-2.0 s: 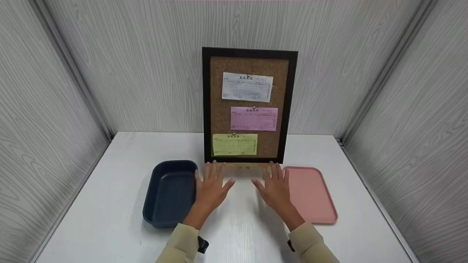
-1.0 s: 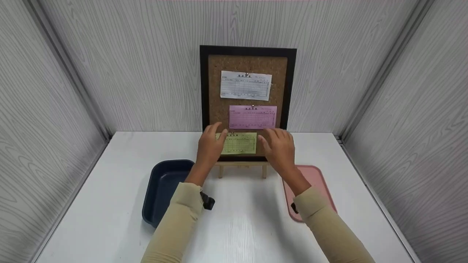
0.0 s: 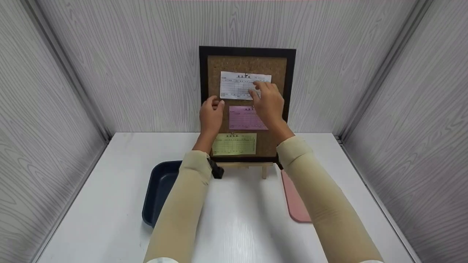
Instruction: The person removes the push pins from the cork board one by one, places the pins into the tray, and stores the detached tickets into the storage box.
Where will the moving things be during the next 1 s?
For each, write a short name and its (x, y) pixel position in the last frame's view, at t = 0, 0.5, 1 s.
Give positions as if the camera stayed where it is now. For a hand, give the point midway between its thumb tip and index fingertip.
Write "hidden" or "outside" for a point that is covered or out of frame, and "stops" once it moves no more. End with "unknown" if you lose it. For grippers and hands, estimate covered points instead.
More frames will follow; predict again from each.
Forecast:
right hand: (248, 84) (245, 75) (243, 71)

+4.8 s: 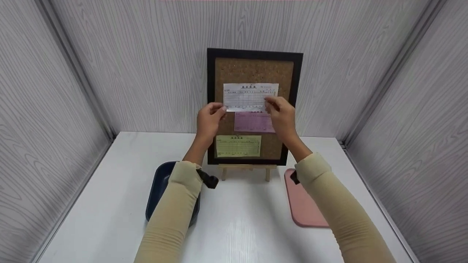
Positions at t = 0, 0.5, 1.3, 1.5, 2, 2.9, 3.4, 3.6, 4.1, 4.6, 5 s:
white paper ticket: (250, 97) (242, 118) (201, 159) (191, 167) (175, 179) (173, 183) (177, 189) (177, 189) (182, 195) (179, 192) (179, 192)
small metal push pin: (265, 99) (287, 129) (311, 171) (318, 176) (320, 193) (314, 197) (312, 198) (307, 205) stops
left hand: (223, 104) (212, 126) (175, 173) (167, 183) (154, 197) (158, 193) (164, 193) (167, 195) (169, 199) (184, 183) (205, 165)
right hand: (262, 98) (284, 126) (307, 167) (313, 173) (316, 189) (311, 193) (308, 194) (309, 195) (308, 192) (298, 180) (289, 163)

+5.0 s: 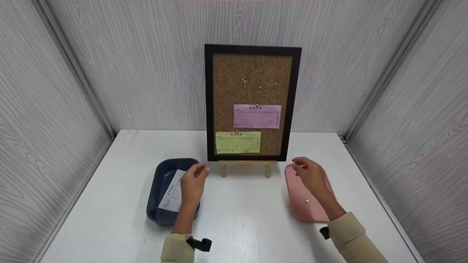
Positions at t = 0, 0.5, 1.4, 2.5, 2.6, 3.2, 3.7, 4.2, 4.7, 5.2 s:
left hand: (204, 162) (219, 140) (230, 112) stops
right hand: (289, 159) (277, 137) (258, 112) (254, 102) stops

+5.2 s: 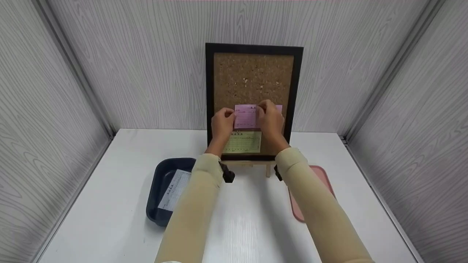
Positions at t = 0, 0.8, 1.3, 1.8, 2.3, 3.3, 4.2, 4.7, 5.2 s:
pink paper ticket: (253, 116) (255, 118) (258, 120) (250, 131) (236, 146) (191, 173) (173, 187) (175, 193) (173, 204)
small metal push pin: (257, 106) (258, 112) (263, 116) (275, 130) (287, 150) (315, 185) (313, 197) (312, 197) hidden
left hand: (233, 109) (233, 110) (234, 114) (224, 128) (208, 144) (165, 176) (146, 188) (153, 190) (161, 187)
right hand: (255, 103) (255, 109) (260, 115) (272, 128) (283, 147) (311, 181) (310, 191) (309, 193) (305, 187)

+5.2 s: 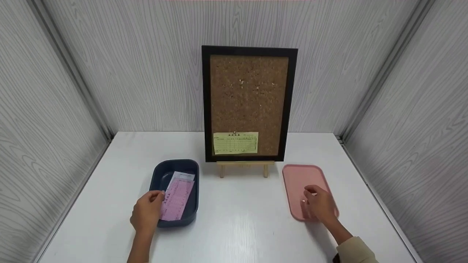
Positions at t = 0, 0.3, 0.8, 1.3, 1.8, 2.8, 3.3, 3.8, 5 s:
yellow-green paper ticket: (235, 143) (235, 143) (235, 143) (235, 143) (235, 143) (228, 144) (223, 146) stops
left hand: (159, 188) (174, 178) (192, 165) (205, 152) (209, 144) (212, 137) stops
right hand: (302, 186) (292, 179) (279, 168) (260, 160) (248, 149) (231, 131) stops

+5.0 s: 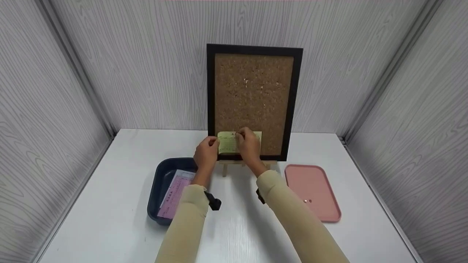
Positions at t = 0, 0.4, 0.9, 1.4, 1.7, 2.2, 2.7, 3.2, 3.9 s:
yellow-green paper ticket: (233, 142) (234, 142) (234, 142) (237, 143) (238, 143) (240, 143) (237, 149) (214, 155) (182, 166)
small metal push pin: (238, 132) (236, 132) (236, 132) (237, 133) (240, 136) (247, 139) (270, 151) (296, 164) (314, 184)
left hand: (215, 135) (216, 135) (216, 135) (216, 135) (216, 135) (216, 137) (210, 144) (187, 155) (161, 172)
right hand: (234, 131) (233, 129) (233, 130) (234, 132) (236, 134) (244, 138) (267, 149) (292, 160) (310, 179)

